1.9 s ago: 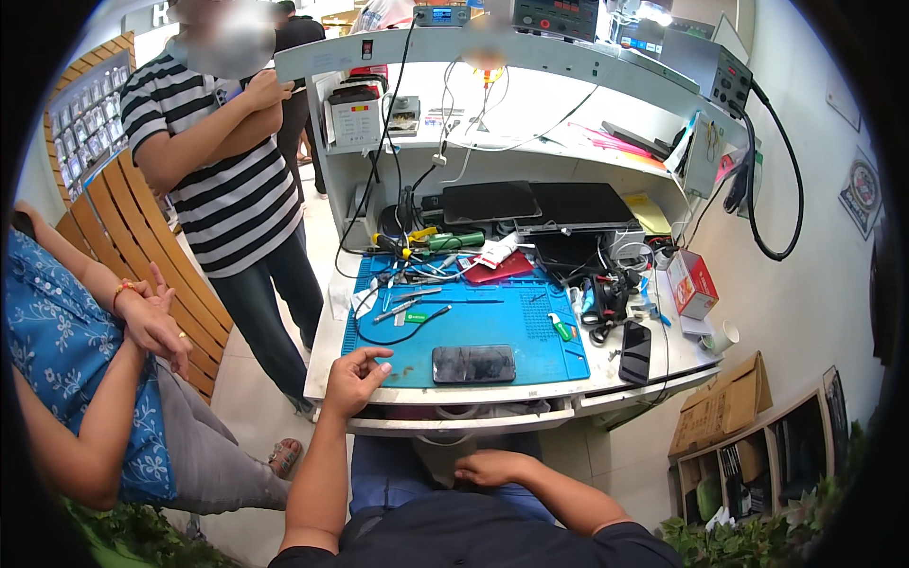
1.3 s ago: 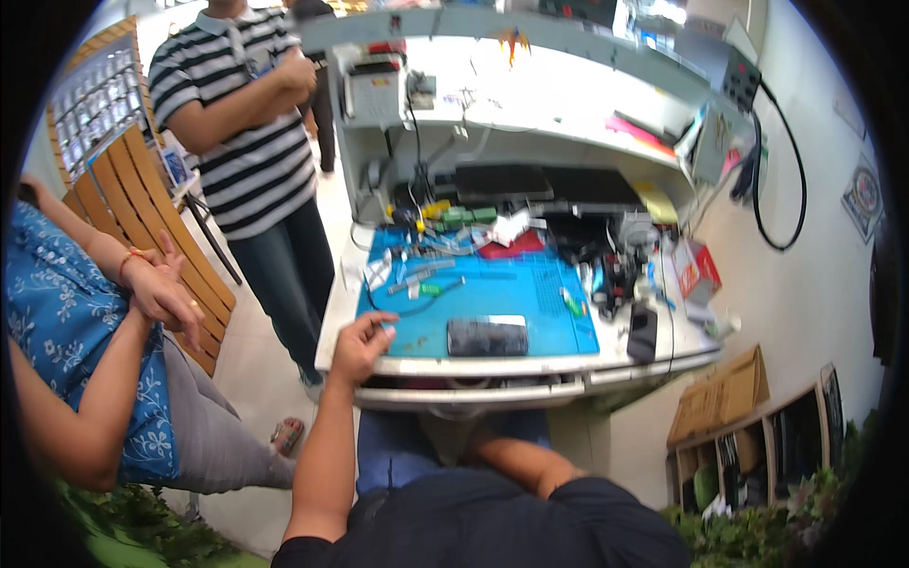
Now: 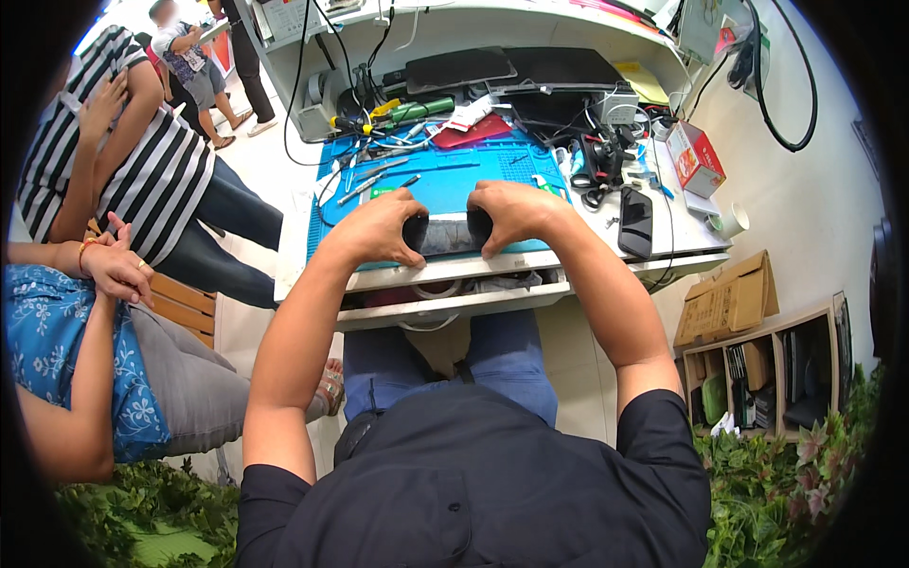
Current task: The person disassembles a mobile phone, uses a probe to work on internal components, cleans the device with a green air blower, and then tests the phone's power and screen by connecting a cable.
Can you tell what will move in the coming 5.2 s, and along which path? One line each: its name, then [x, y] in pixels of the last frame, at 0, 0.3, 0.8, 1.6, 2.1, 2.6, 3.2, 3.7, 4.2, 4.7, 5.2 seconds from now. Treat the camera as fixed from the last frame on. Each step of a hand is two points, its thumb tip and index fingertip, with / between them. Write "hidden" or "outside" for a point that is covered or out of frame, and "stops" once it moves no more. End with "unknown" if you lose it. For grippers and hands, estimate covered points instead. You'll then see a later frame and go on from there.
left hand: [417, 265]/[422, 216] [417, 271]/[421, 221] [416, 265]/[417, 220] [414, 251]/[417, 218] [410, 241]/[419, 215] [394, 227]/[414, 203] [406, 239]/[409, 192] [417, 270]/[402, 169] [409, 260]/[404, 171] [424, 249]/[411, 197] [468, 268]/[443, 224]
right hand: [490, 256]/[476, 217] [491, 255]/[476, 215] [490, 255]/[476, 217] [493, 242]/[478, 213] [487, 227]/[478, 209] [475, 204]/[475, 201] [485, 211]/[479, 195] [486, 211]/[485, 195] [490, 217]/[494, 202] [492, 218]/[494, 195] [491, 219]/[491, 195]

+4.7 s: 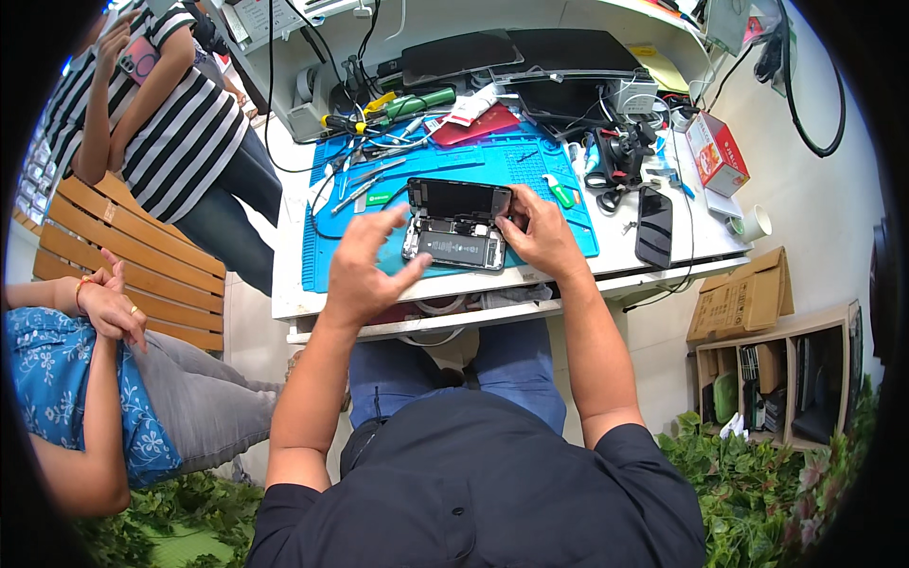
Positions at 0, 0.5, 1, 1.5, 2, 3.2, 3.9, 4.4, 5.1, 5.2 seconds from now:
black smartphone: [456, 226] [459, 226] [457, 225] [457, 226] [458, 227] [462, 227] [469, 223] [474, 216] stops
left hand: [425, 261]/[408, 206] [473, 279]/[446, 230] [472, 272]/[450, 230] [467, 270]/[449, 233] [371, 214]/[364, 199] [433, 149]/[428, 100] [415, 523]/[372, 556] [184, 559]/outside [335, 230]/[321, 222] [335, 231]/[323, 222]

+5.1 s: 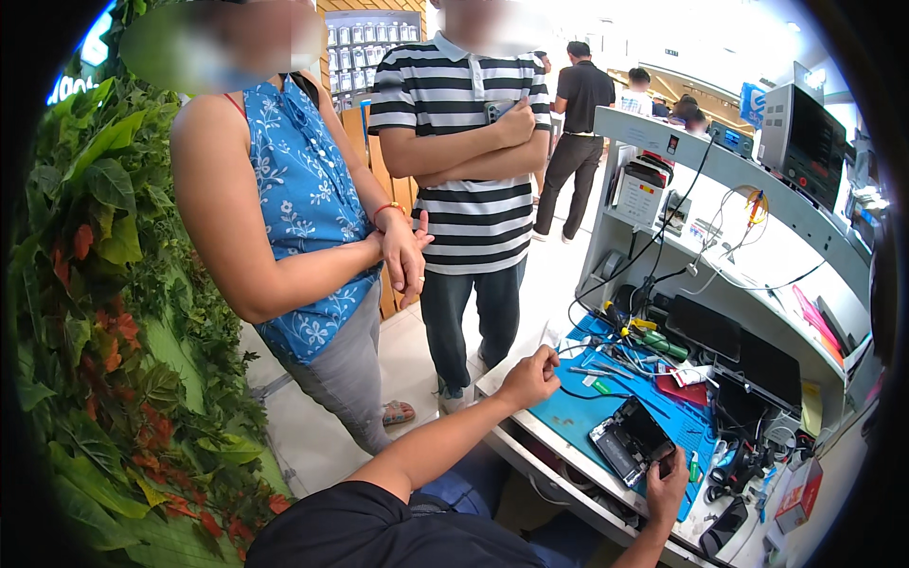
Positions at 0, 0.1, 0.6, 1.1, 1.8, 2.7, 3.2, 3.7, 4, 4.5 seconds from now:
left hand: [555, 376]/[552, 364] [554, 377]/[553, 364] [553, 385]/[556, 372] [543, 383]/[546, 373] [589, 361]/[590, 350] [598, 360]/[607, 356] [586, 372]/[593, 365] [599, 350]/[604, 338] [595, 356]/[602, 345] [595, 371]/[596, 362]

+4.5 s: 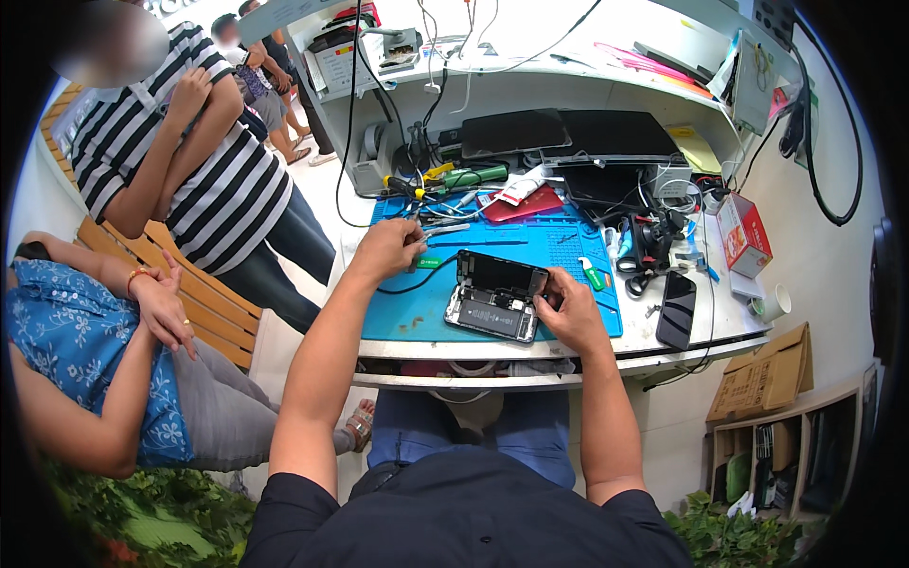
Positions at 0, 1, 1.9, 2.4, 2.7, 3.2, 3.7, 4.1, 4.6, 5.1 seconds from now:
left hand: [422, 249]/[416, 239] [406, 234]/[400, 217] [428, 289]/[427, 273] [440, 295]/[451, 286] [491, 335]/[498, 313] [512, 335]/[513, 307] [484, 334]/[484, 310] [446, 319]/[442, 300] [407, 282]/[400, 270] [399, 257]/[393, 256]

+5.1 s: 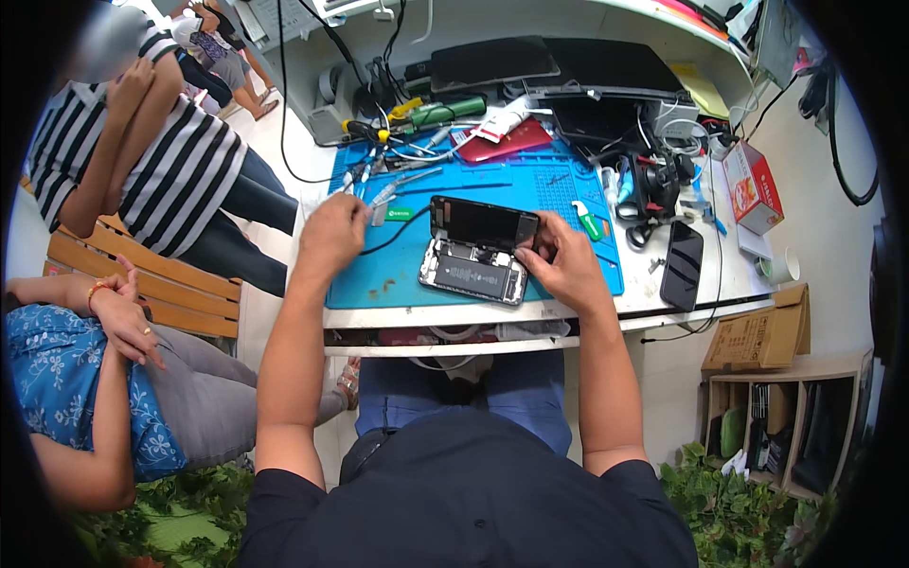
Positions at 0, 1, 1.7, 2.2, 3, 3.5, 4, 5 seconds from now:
left hand: [365, 210]/[359, 210] [392, 191]/[383, 185] [394, 194]/[391, 183] [435, 220]/[438, 202] [440, 213]/[443, 196] [367, 171]/[372, 159] [357, 183]/[363, 169] [367, 181]/[364, 172]
right hand: [520, 255]/[527, 218] [530, 252]/[525, 217] [531, 249]/[524, 215] [533, 236]/[525, 217] [515, 254]/[531, 213] [516, 255]/[533, 216] [518, 259]/[533, 218] [518, 265]/[529, 225]

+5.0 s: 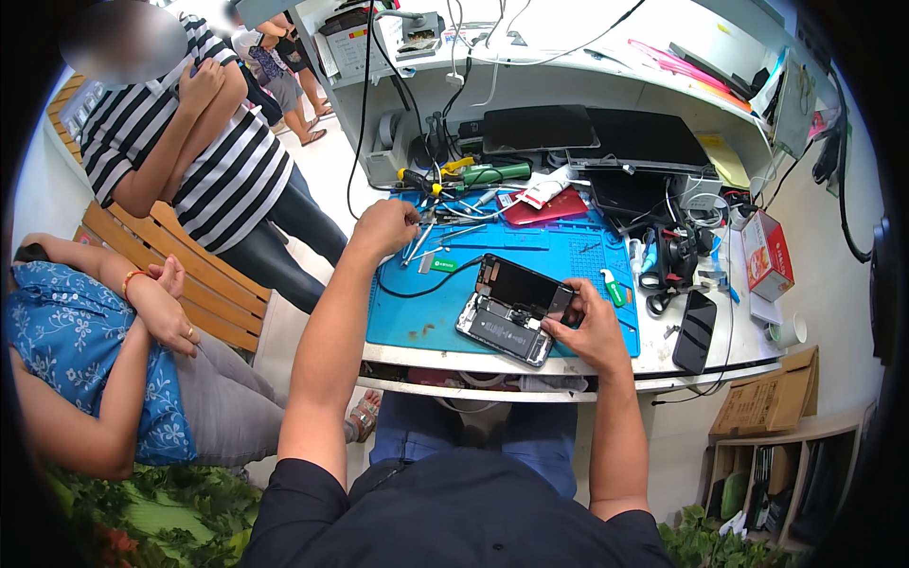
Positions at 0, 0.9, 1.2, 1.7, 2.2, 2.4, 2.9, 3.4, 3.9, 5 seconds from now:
black smartphone: [514, 310] [515, 316] [512, 324] [510, 328] stops
black charging cable: [386, 291] [371, 286] [390, 312] [404, 317] [400, 320] [417, 342] [429, 349] [429, 348] [425, 351] [372, 317]
left hand: [415, 228]/[412, 219] [451, 298]/[446, 292] [469, 349]/[463, 339] [463, 349]/[461, 343] [453, 359]/[447, 356] [460, 399]/[455, 394] [475, 403]/[467, 408] [468, 400]/[462, 405] [467, 397]/[467, 373] [461, 358]/[454, 326]
right hand: [546, 323]/[560, 287] [544, 339]/[562, 310] [541, 352]/[558, 328] [529, 360]/[541, 359] [506, 377]/[516, 379] [505, 375]/[517, 377] [494, 371]/[515, 380] [492, 370]/[512, 380] [491, 368]/[510, 376] [494, 368]/[519, 355]

